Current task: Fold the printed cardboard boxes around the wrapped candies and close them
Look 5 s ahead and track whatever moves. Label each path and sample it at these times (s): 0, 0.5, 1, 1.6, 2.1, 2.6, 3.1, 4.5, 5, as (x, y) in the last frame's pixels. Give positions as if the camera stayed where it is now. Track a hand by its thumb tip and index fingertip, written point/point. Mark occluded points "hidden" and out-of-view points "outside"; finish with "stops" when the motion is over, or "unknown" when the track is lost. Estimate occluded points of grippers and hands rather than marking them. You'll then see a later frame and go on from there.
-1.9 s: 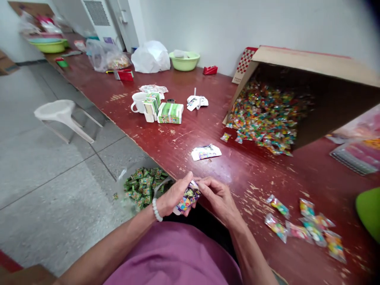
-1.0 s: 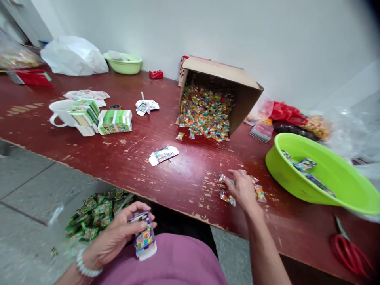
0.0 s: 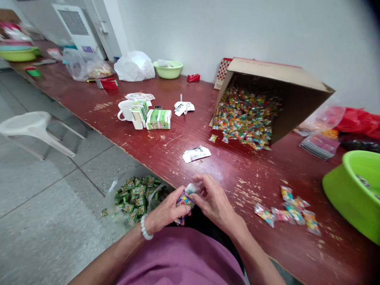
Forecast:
purple printed cardboard box: (185, 203) (183, 203) (183, 205) (188, 209) (187, 206) (284, 190) hidden hidden hidden
purple printed cardboard box: (197, 154) (197, 154) (197, 154) (197, 154) (197, 154) (197, 154) (201, 154) (194, 193) (198, 180)
left hand: (191, 208)/(192, 200) (182, 183)/(194, 190) (182, 181)/(196, 185) (188, 184)/(200, 188) (190, 188)/(196, 187) (203, 160)/(196, 148) (197, 154)/(193, 152) (202, 206)/(209, 198) (208, 191)/(204, 186)
right hand: (195, 194)/(194, 185) (193, 194)/(196, 187) (194, 195)/(193, 191) (193, 193)/(198, 197) (182, 220)/(189, 195) (271, 195)/(291, 174) (283, 180)/(301, 166) (207, 173)/(204, 170) (204, 176)/(202, 181)

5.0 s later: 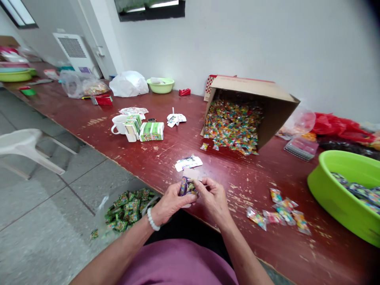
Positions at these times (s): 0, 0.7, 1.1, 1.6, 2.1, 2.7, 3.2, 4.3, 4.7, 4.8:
purple printed cardboard box: (188, 188) (188, 204) (186, 208) (180, 207) (184, 208) (181, 213) (182, 214) (188, 209) (184, 189) (185, 191)
left hand: (198, 198)/(195, 193) (192, 191)/(190, 186) (189, 192)/(183, 184) (181, 182)/(194, 188) (182, 185)/(198, 206) (185, 189)/(194, 208) (187, 192)/(192, 215) (199, 207)/(201, 195) (185, 183)/(177, 180) (186, 188)/(180, 178)
right hand: (194, 182)/(192, 188) (195, 186)/(194, 190) (192, 190)/(194, 192) (189, 193)/(187, 194) (190, 192)/(189, 194) (191, 198)/(189, 202) (191, 198)/(188, 200) (198, 208)/(186, 196) (252, 180)/(247, 174) (259, 199)/(253, 192)

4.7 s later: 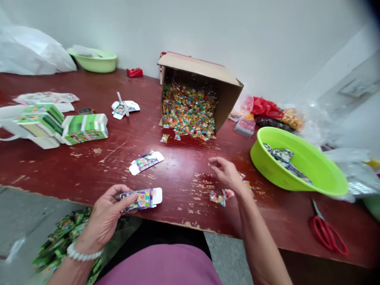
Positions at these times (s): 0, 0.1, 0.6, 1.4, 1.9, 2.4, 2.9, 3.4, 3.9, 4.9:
purple printed cardboard box: (141, 199) (144, 200) (156, 197) (150, 220) (148, 229) (148, 228) (142, 231) (202, 183) hidden hidden
purple printed cardboard box: (147, 162) (147, 162) (147, 162) (147, 162) (147, 162) (147, 162) (147, 162) (147, 162) (146, 162) (143, 218)
colorful wrapped candy: (217, 198) (217, 198) (200, 186) hidden hidden hidden hidden hidden hidden hidden
left hand: (139, 194)/(129, 191) (143, 198)/(135, 187) (160, 207)/(163, 199) (148, 199)/(161, 204) (150, 202)/(160, 199) (148, 200)/(167, 199) (147, 204)/(159, 198) (149, 175)/(148, 167) (146, 169)/(138, 160) (155, 230)/(159, 226)
right hand: (212, 167)/(207, 163) (218, 184)/(214, 178) (201, 187)/(205, 188) (165, 210)/(167, 204) (158, 211)/(156, 206) (150, 213)/(156, 216) (142, 233)/(145, 216) (186, 201)/(190, 176) unknown

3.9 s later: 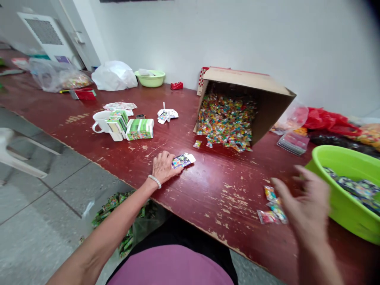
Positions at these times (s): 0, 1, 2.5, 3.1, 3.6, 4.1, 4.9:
purple printed cardboard box: (181, 162) (181, 208) (181, 222) (179, 220) (181, 219) (190, 204) (197, 211)
pink wrapped candy: (267, 217) (267, 217) (267, 217) (267, 217) (267, 217) (249, 213) (209, 204)
left hand: (181, 168)/(175, 159) (192, 222)/(193, 221) (184, 197)/(192, 196) (183, 195)/(195, 199) (184, 195)/(193, 194) (194, 201)/(192, 183) (195, 227)/(203, 215)

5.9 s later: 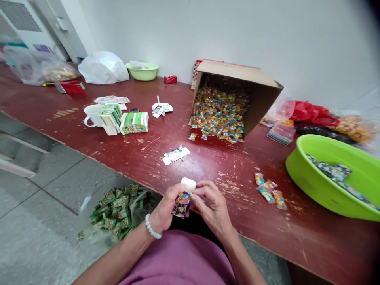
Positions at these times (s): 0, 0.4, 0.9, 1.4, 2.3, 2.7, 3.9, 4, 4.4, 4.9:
purple printed cardboard box: (182, 201) (182, 204) (184, 204) (179, 206) (184, 203) (185, 207) (182, 202) (182, 204) (204, 191) hidden
left hand: (187, 184)/(191, 192) (184, 180)/(196, 187) (183, 180)/(198, 192) (186, 184)/(192, 191) (189, 186)/(197, 185) (186, 182)/(198, 189) (185, 185)/(193, 182) (185, 184)/(192, 183) (184, 167)/(183, 162) (181, 159)/(176, 154)
right hand: (193, 195)/(191, 197) (191, 195)/(189, 195) (188, 191)/(191, 195) (184, 205)/(184, 194) (189, 197)/(187, 192) (192, 190)/(191, 197) (187, 197)/(184, 190) (188, 196)/(185, 193) (216, 185)/(216, 187) unknown

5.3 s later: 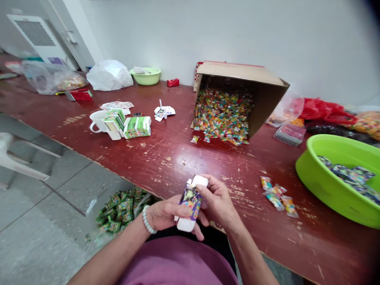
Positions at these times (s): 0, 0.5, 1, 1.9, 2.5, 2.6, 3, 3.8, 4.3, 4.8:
purple printed cardboard box: (191, 204) (185, 199) (191, 197) (194, 204) (195, 208) (192, 209) (188, 211) (187, 188) (173, 195) (188, 217)
orange and blue wrapped candy: (266, 183) (266, 183) (266, 183) (266, 183) (266, 183) (266, 183) (266, 183) (247, 177) (235, 174) (195, 194)
left hand: (193, 216)/(205, 212) (200, 211)/(199, 213) (195, 199)/(183, 178) (196, 193)/(192, 185) (194, 185)/(203, 191) (193, 185)/(204, 192) (192, 187)/(201, 196) (193, 182)/(187, 173) (175, 195)/(169, 190) (195, 219)/(198, 204)
right hand: (198, 185)/(195, 180) (191, 198)/(192, 188) (198, 189)/(202, 178) (204, 191)/(202, 193) (199, 194)/(201, 197) (199, 194)/(201, 197) (194, 195)/(196, 201) (257, 176)/(260, 168) (231, 175)/(234, 173) (197, 188)/(199, 189)

